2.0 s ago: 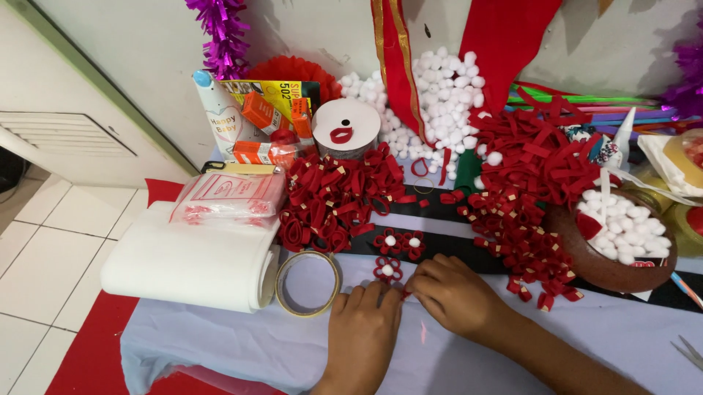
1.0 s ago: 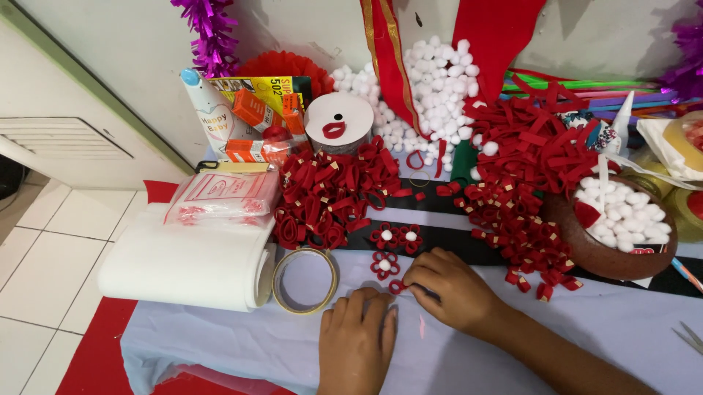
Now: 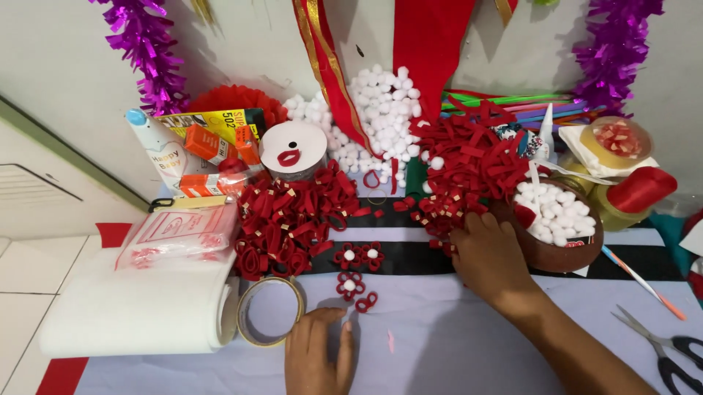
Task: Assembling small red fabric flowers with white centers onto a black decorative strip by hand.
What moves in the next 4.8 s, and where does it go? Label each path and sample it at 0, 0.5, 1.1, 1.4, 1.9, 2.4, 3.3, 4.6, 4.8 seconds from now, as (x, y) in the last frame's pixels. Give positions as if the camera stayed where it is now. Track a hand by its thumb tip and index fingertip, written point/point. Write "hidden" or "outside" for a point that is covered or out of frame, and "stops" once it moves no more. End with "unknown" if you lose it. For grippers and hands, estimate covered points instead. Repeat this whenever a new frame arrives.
red fabric loop: hidden (407, 294) (394, 288) (400, 290) (386, 309) (376, 307) stops
left hand: (346, 326)/(342, 313) (350, 327)/(351, 315) (353, 327)/(354, 318) (353, 327)/(355, 318) (361, 325)/(361, 313) (360, 326)/(361, 310) (363, 328)/(365, 314) (363, 327)/(357, 304) (364, 328)/(358, 304)
right hand: (458, 252)/(461, 247) (401, 300)/(399, 305) (406, 292)/(387, 281) (408, 293)/(404, 293) (390, 312)/(387, 312) (382, 312)/(383, 316) (386, 306)/(386, 304) (423, 246)/(424, 247) (399, 281)/(401, 286)

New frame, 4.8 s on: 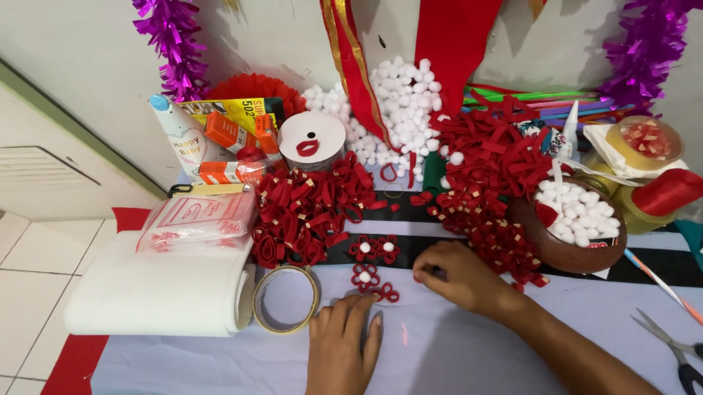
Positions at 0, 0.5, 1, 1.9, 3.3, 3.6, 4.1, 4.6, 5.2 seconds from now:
red fabric loop: hidden (428, 283) (428, 283) (426, 263) (410, 320) (401, 310) (392, 317) stops
left hand: (379, 319)/(374, 295) (377, 320)/(374, 295) (377, 320)/(374, 295) (379, 319)/(376, 296) (415, 326)/(410, 318) (403, 318)/(399, 306) (397, 323)/(389, 313) (406, 327)/(388, 308) (404, 327)/(387, 311)
right hand: (414, 275)/(416, 280) (425, 267)/(419, 265) (425, 266)/(421, 260) (424, 273)/(418, 258) (407, 326)/(416, 311) (409, 303)/(409, 299) (398, 316)/(398, 319) (401, 318)/(400, 328) (397, 319)/(393, 320)

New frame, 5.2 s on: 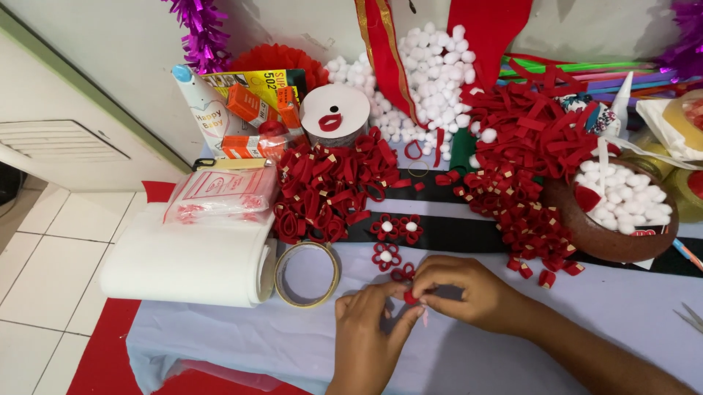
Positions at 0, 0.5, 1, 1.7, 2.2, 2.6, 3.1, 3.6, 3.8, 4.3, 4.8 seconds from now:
red fabric loop: (411, 297) (412, 298) (413, 304) (395, 298) (390, 290) (408, 289) stops
left hand: (424, 309)/(407, 292) (413, 307)/(411, 291) (414, 309)/(409, 298) (393, 310)/(391, 304) (386, 297)/(382, 293) (403, 294)/(398, 297) (407, 294)/(401, 292) (406, 286)/(401, 286) (409, 294)/(395, 283) (405, 296)/(398, 282) (408, 290)/(402, 286)
right hand: (418, 301)/(414, 302) (417, 295)/(415, 297) (417, 300)/(417, 302) (433, 257)/(427, 258) (436, 250)/(429, 254) (435, 252)/(429, 254) (433, 259)/(427, 263) (424, 284)/(424, 281) stops

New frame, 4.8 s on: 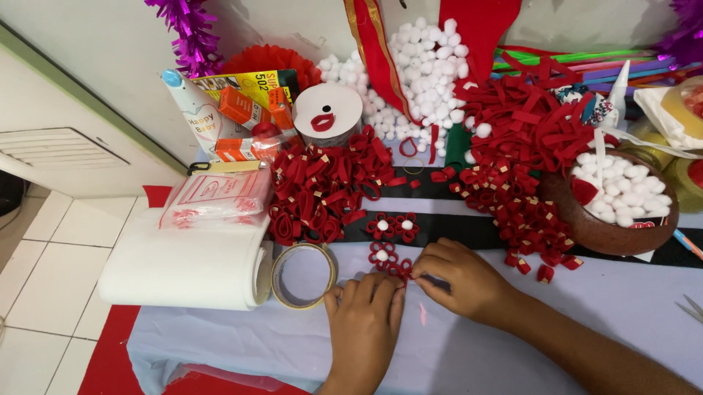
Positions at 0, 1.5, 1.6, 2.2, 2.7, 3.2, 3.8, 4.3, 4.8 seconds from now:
red fabric loop: hidden hidden hidden hidden hidden (431, 291) (428, 288) (406, 284) (420, 258)
left hand: (402, 288)/(396, 284) (384, 291)/(378, 271) (384, 292)/(378, 271) (383, 292)/(374, 271) (382, 292)/(374, 271) (421, 299)/(419, 282) (414, 293)/(416, 295) (398, 291)/(396, 290) (386, 294)/(384, 286)
right hand: (416, 280)/(415, 281) (465, 240)/(450, 238) (478, 229)/(459, 227) (521, 208)/(506, 203) (487, 219)/(492, 211) (430, 291)/(425, 289) (430, 278)/(423, 275) (417, 291)/(413, 285) (426, 261)/(421, 259)

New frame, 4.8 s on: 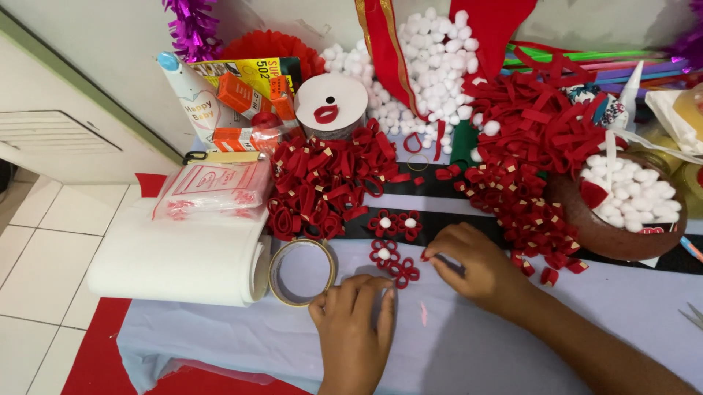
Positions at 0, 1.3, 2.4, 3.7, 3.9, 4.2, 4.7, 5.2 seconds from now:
red fabric loop: (425, 257) (417, 272) stops
left hand: (391, 293)/(389, 284) (405, 301)/(407, 280) (400, 297)/(400, 289) (396, 293)/(395, 286) (395, 293)/(392, 286) (396, 295)/(385, 276) (398, 291)/(393, 275) (399, 294)/(386, 283)
right hand: (431, 260)/(426, 257) (425, 276)/(423, 279) (422, 277)/(416, 275) (418, 285)/(419, 290) (418, 289)/(414, 285) (423, 284)/(419, 286) (410, 283)/(413, 287) (429, 263)/(421, 260)

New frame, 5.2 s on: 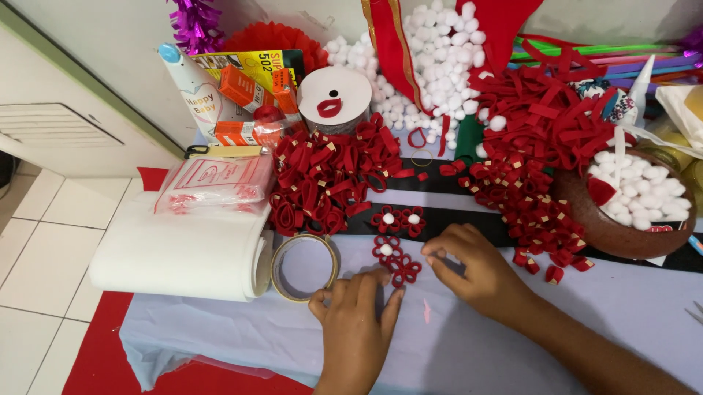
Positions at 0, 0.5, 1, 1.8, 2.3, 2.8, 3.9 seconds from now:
white pom-pom: hidden hidden hidden hidden hidden (583, 178) (401, 269)
left hand: (399, 292)/(386, 280) (397, 288)/(392, 284) (392, 295)/(388, 285) (392, 302)/(378, 277) (384, 286)/(367, 267) (394, 292)/(380, 268) (390, 301)/(384, 283)
right hand: (430, 261)/(423, 258) (422, 273)/(420, 271) (429, 269)/(410, 262) (527, 203)/(524, 206) (633, 187)/(630, 187) (580, 183)/(576, 178) (405, 273)/(395, 269)

